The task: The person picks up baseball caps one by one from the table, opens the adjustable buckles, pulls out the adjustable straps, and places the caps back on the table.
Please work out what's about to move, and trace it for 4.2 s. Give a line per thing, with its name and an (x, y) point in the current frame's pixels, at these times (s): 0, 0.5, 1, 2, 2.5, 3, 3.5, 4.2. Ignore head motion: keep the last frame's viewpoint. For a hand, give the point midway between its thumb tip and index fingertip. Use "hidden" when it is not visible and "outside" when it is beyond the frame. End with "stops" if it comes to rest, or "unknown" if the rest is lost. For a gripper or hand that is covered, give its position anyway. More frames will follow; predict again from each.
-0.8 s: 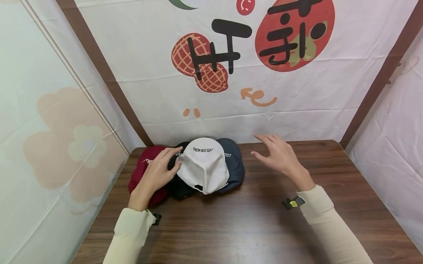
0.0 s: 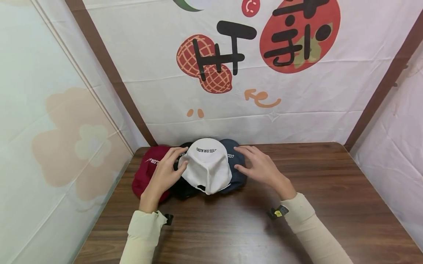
white baseball cap: (207, 166) (207, 166) (208, 166) (209, 167) (213, 168) (218, 170) (223, 171) (229, 174)
left hand: (178, 155) (181, 156) (185, 158) (188, 159) (190, 157) (193, 155) (198, 154) (203, 155)
right hand: (225, 157) (218, 161) (211, 164) (213, 162) (215, 156) (219, 152) (225, 150) (232, 150)

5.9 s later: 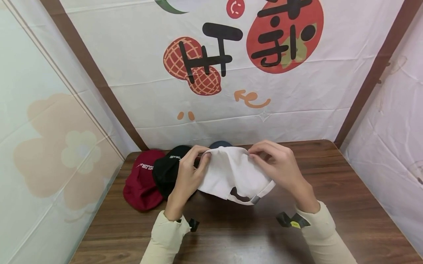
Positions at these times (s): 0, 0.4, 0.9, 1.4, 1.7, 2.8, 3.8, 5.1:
white baseball cap: (234, 174) (235, 174) (235, 173) (235, 170) (237, 172) (245, 181) (251, 179) (254, 191)
left hand: (203, 153) (203, 152) (205, 152) (207, 152) (210, 153) (217, 163) (230, 180) (218, 168)
right hand: (241, 156) (251, 159) (259, 172) (250, 171) (253, 166) (253, 164) (256, 159) (253, 159)

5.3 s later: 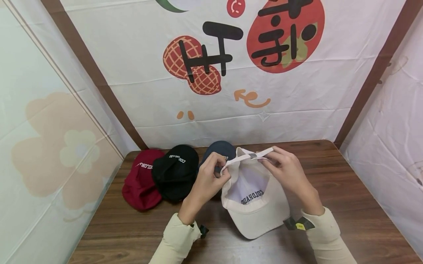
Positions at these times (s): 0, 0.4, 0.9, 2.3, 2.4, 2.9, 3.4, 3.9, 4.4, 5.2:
white baseball cap: (253, 193) (253, 193) (252, 195) (250, 197) (251, 197) (252, 199) (252, 201) stops
left hand: (216, 168) (218, 168) (223, 165) (243, 155) (243, 155) (241, 155) (240, 155) (239, 155) stops

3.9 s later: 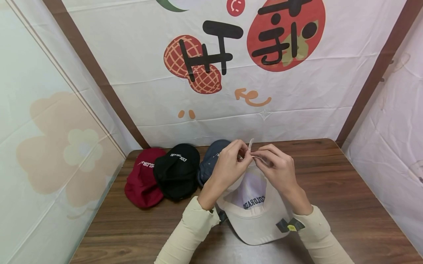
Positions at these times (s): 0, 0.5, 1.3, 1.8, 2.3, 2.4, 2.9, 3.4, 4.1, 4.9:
left hand: (239, 153) (239, 153) (237, 153) (229, 148) (230, 147) (232, 148) (241, 157) (238, 159) stops

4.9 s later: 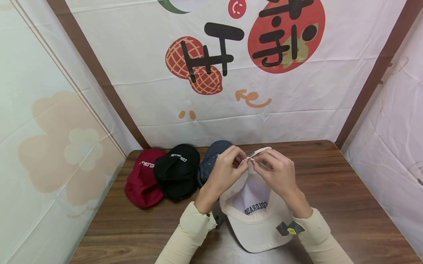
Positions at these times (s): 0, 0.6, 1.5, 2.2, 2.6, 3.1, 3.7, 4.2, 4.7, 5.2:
left hand: (238, 160) (233, 159) (230, 158) (228, 158) (227, 158) (225, 158) (224, 158) (222, 156) (224, 159) (230, 165)
right hand: (246, 160) (247, 159) (249, 159) (250, 159) (251, 159) (251, 159) (251, 159) (255, 157) stops

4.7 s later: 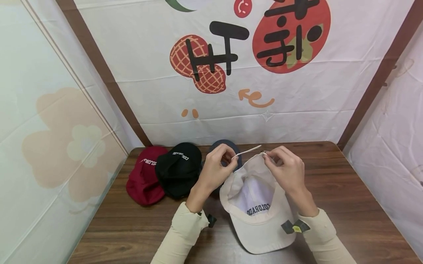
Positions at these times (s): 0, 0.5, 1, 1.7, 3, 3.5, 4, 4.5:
white baseball cap: (257, 205) (257, 205) (259, 205) (259, 205) (258, 205) (255, 205) (248, 198) (243, 192)
left hand: (227, 158) (232, 164) (235, 166) (238, 166) (237, 163) (232, 159) (224, 153) (218, 151)
right hand: (258, 156) (257, 155) (257, 155) (257, 156) (257, 158) (254, 162) (254, 165) (254, 169)

